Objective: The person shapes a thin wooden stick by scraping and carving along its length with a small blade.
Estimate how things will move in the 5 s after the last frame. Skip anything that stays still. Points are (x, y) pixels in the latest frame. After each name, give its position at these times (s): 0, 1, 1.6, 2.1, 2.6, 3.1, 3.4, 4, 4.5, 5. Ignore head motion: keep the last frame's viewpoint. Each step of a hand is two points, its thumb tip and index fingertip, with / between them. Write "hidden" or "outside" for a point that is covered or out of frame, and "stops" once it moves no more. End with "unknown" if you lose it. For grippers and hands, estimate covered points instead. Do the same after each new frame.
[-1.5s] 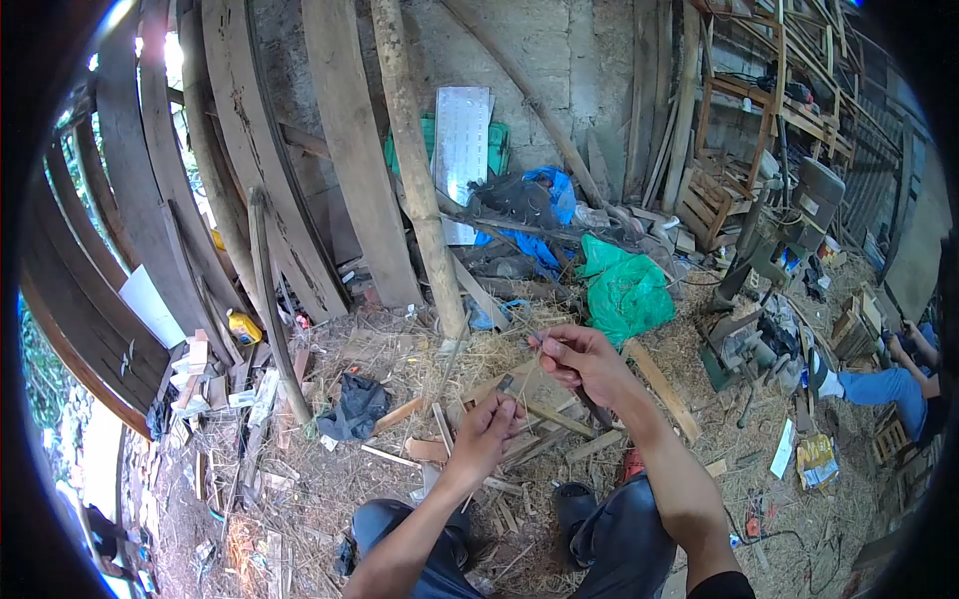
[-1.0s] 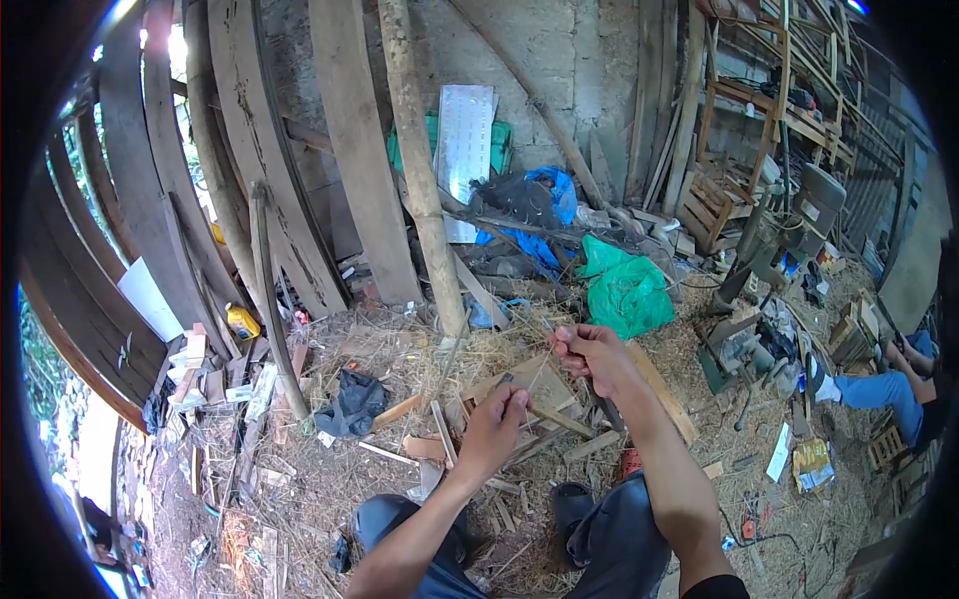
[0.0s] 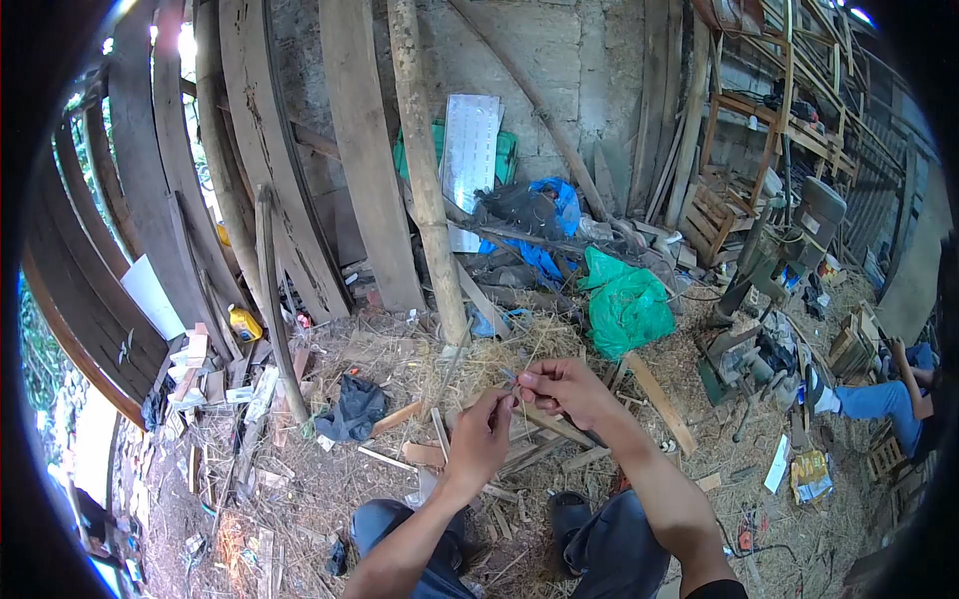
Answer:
thin wooden stick: (518, 385) (523, 382) (525, 387) (539, 393) (518, 389) (530, 384) (528, 387) (518, 380) (534, 389) (530, 386)
small knife with dark handle: (554, 406) (564, 398) (574, 388) (629, 363) (556, 404) (606, 366) (577, 387) (585, 387) (593, 390) (630, 371)
left hand: (509, 401)/(509, 398) (509, 402)/(517, 412) (511, 408)/(520, 422) (516, 419)/(523, 433) (506, 407)/(515, 416) (506, 413)/(510, 421) (512, 413)/(514, 418) (502, 408)/(509, 419) (520, 410)/(524, 422) (504, 411)/(506, 414)
right hand: (525, 375)/(522, 390) (532, 366)/(522, 372) (548, 356)/(537, 356) (619, 315)/(609, 318) (525, 372)/(515, 376) (595, 325)/(584, 332) (551, 353)/(543, 358) (562, 350)/(551, 352) (560, 347)/(553, 354) (619, 328)/(612, 320)

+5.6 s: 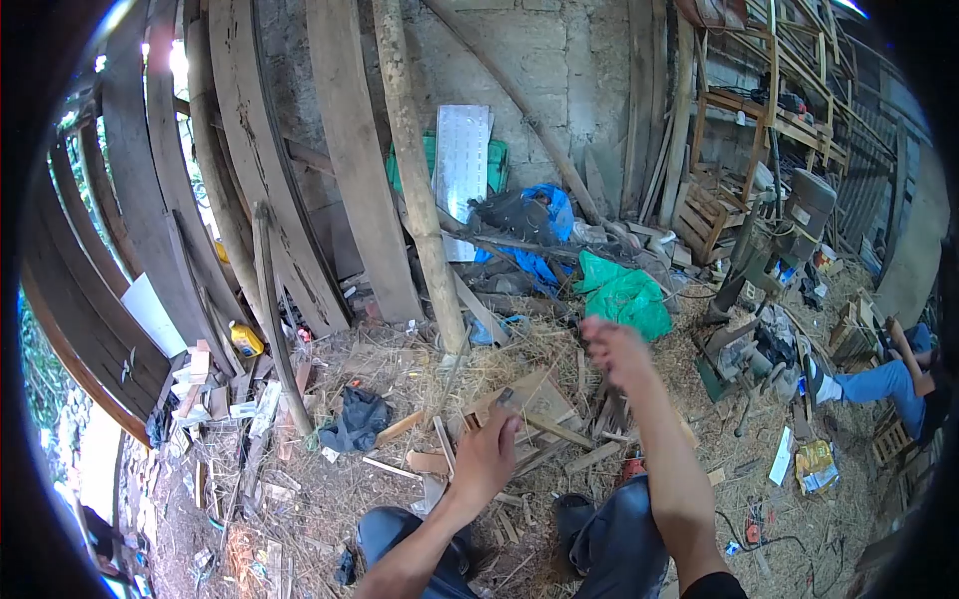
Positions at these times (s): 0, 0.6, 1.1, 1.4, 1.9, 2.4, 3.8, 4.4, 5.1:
thin wooden stick: (533, 394) (533, 389) (534, 388) (525, 390) (517, 390) (519, 384) (531, 389) (501, 384) (474, 370)
small knife with dark handle: (611, 371) (584, 389) (583, 381) (565, 401) (552, 410) (582, 384) (590, 386) (604, 350) (541, 392)
left hand: (514, 422)/(514, 422) (515, 415)/(514, 417) (522, 407)/(520, 409) (511, 411)/(511, 413) (506, 407)/(508, 411) (503, 408)/(510, 418) (515, 414)/(515, 410) (499, 395)/(508, 398) (482, 369)/(486, 372)
right hand: (591, 321)/(583, 326) (551, 353)/(541, 357) (556, 349)/(549, 353) (534, 370)/(536, 381) (519, 381)/(517, 392) (561, 340)/(550, 342) (567, 341)/(556, 349) (582, 334)/(583, 332) (512, 400)/(516, 390)

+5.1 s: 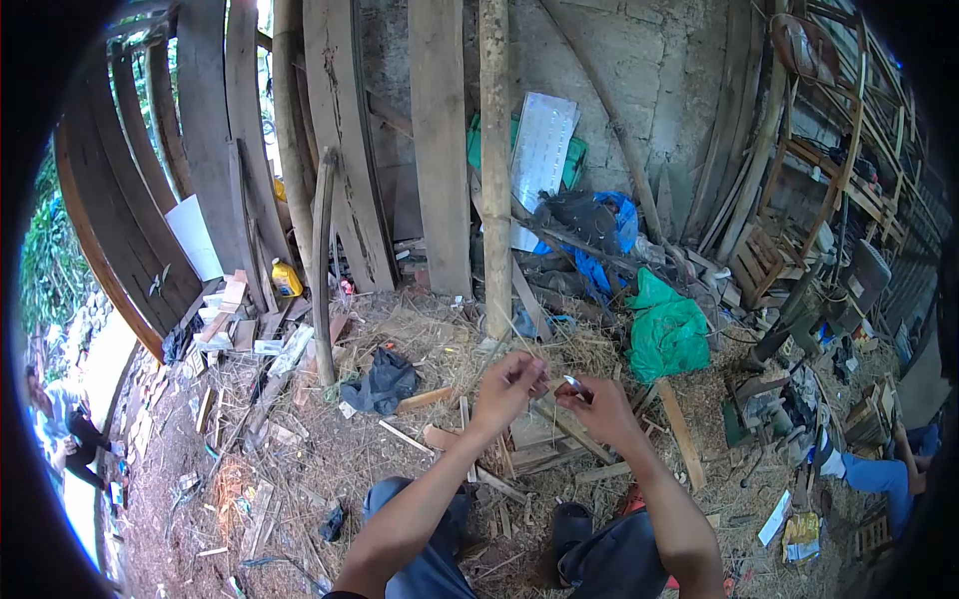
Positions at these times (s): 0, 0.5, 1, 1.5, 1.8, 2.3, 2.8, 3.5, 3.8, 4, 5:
thin wooden stick: (532, 364) (504, 373) (562, 332) (578, 329) (605, 346) (612, 351) (619, 363) (592, 378) (582, 327) (596, 332) (598, 366)
small knife with dark handle: (590, 400) (652, 384) (651, 366) (583, 402) (594, 402) (625, 397) (653, 395) (705, 385) (601, 392) (592, 397) (640, 396)
left hand: (540, 365)/(542, 368) (512, 387)/(513, 385) (538, 380)/(543, 378) (550, 389)/(556, 389) (560, 398)/(566, 400) (553, 409)/(554, 401) (556, 416)/(556, 409) (527, 428)/(528, 421) (533, 387)/(537, 388) (546, 389)/(551, 392) (542, 408)/(544, 411)
right hand: (561, 402)/(566, 392) (617, 374)/(619, 364) (646, 350)/(660, 310) (567, 385)/(560, 379) (575, 389)/(569, 389) (608, 362)/(601, 366) (631, 352)/(623, 358) (709, 341)/(705, 337) (587, 367)/(578, 365) (568, 375)/(558, 375) (622, 354)/(611, 355)

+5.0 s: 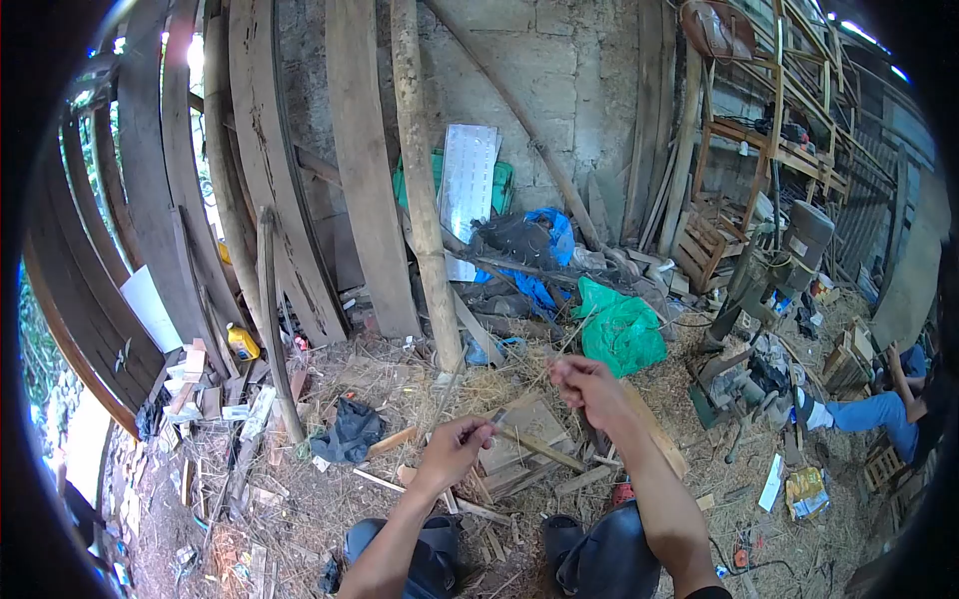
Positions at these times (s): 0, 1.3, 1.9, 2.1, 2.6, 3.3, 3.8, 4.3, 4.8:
thin wooden stick: (536, 380) (538, 364) (556, 392) (550, 381) (539, 367) (537, 371) (551, 378) (549, 381) (529, 397)
small knife with dark handle: (584, 401) (556, 421) (613, 393) (593, 404) (555, 403) (557, 403) (561, 415) (580, 401) (592, 390)
left hand: (489, 430)/(493, 432) (492, 431)/(493, 426) (498, 443)/(504, 438) (492, 432)/(499, 428) (494, 422)/(499, 415) (486, 429)/(490, 425) (483, 430)/(486, 426) (488, 435)/(491, 433) (469, 440)/(476, 433)
right hand: (558, 365)/(548, 368) (534, 381)/(527, 387) (596, 348)/(587, 354) (574, 363)/(565, 369) (528, 384)/(524, 392) (532, 373)/(530, 386) (542, 380)/(537, 390) (553, 373)/(553, 385) (575, 360)/(571, 365)

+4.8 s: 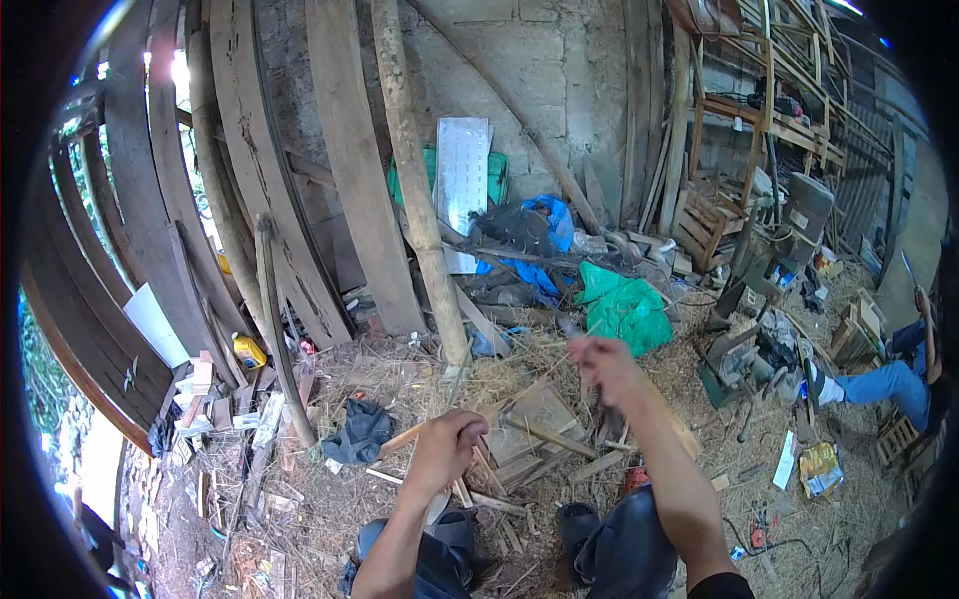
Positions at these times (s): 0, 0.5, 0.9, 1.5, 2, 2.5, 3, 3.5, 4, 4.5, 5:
thin wooden stick: (533, 385) (478, 335) (510, 338) (421, 372) (406, 378) (461, 381) (410, 370) (384, 371) (467, 368) (517, 366) (522, 373)
small knife with dark handle: (598, 374) (585, 379) (541, 382) (509, 422) (511, 423) (524, 415) (523, 415) (530, 409) (524, 402) (542, 401) (553, 412)
left hand: (476, 432)/(482, 425) (463, 409)/(466, 405) (513, 414)/(517, 415) (427, 379)/(426, 372) (401, 376)/(411, 378) (468, 399)/(472, 395) (427, 381)/(428, 369) (395, 376)/(398, 368) (468, 398)/(474, 391) (496, 407)/(500, 398) (495, 417)/(501, 411)
right hand: (579, 345)/(574, 351) (558, 367)/(566, 360) (512, 377)/(515, 377) (484, 433)/(485, 422) (485, 435)/(487, 422) (491, 419)/(488, 416) (494, 427)/(497, 426) (500, 412)/(499, 415) (503, 393)/(491, 382) (519, 380)/(509, 380) (528, 373)/(520, 376)

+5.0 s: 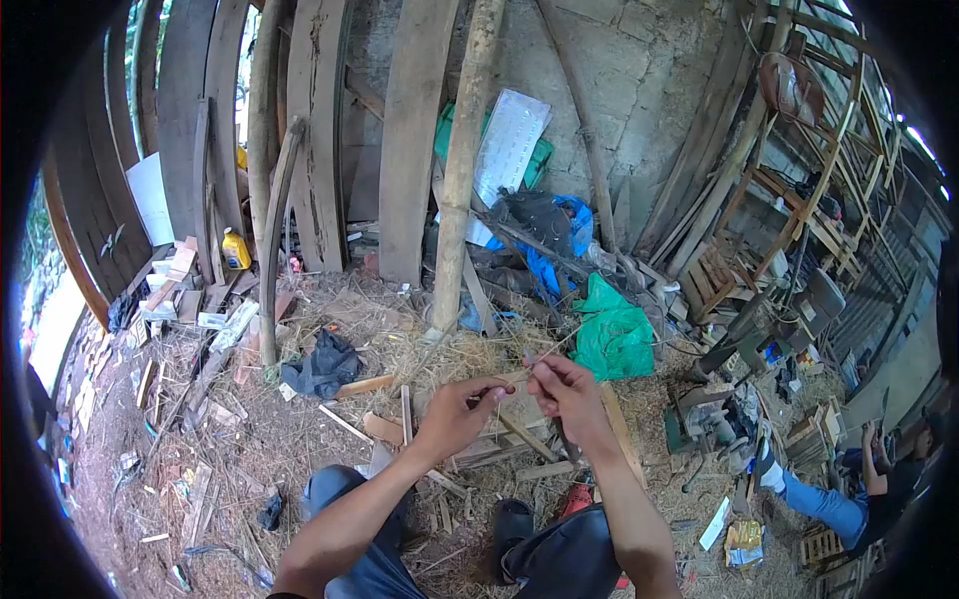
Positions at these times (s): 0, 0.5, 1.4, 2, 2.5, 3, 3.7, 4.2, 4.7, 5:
thin wooden stick: (539, 359) (545, 382) (532, 369) (536, 373) (528, 373) (522, 373) (533, 372) stops
small knife with dark handle: (557, 407) (611, 385) (543, 415) (546, 413) (599, 393) (538, 420) (568, 410) (597, 394) (550, 409) (541, 416)
right hand: (546, 362)/(535, 362) (608, 339)/(599, 341) (521, 379)/(510, 386) (529, 371)/(523, 383) (601, 349)/(592, 355) (519, 377)/(509, 381) (554, 359)/(543, 364) (593, 347)/(584, 350) (535, 369)/(523, 370) (530, 376)/(519, 384)

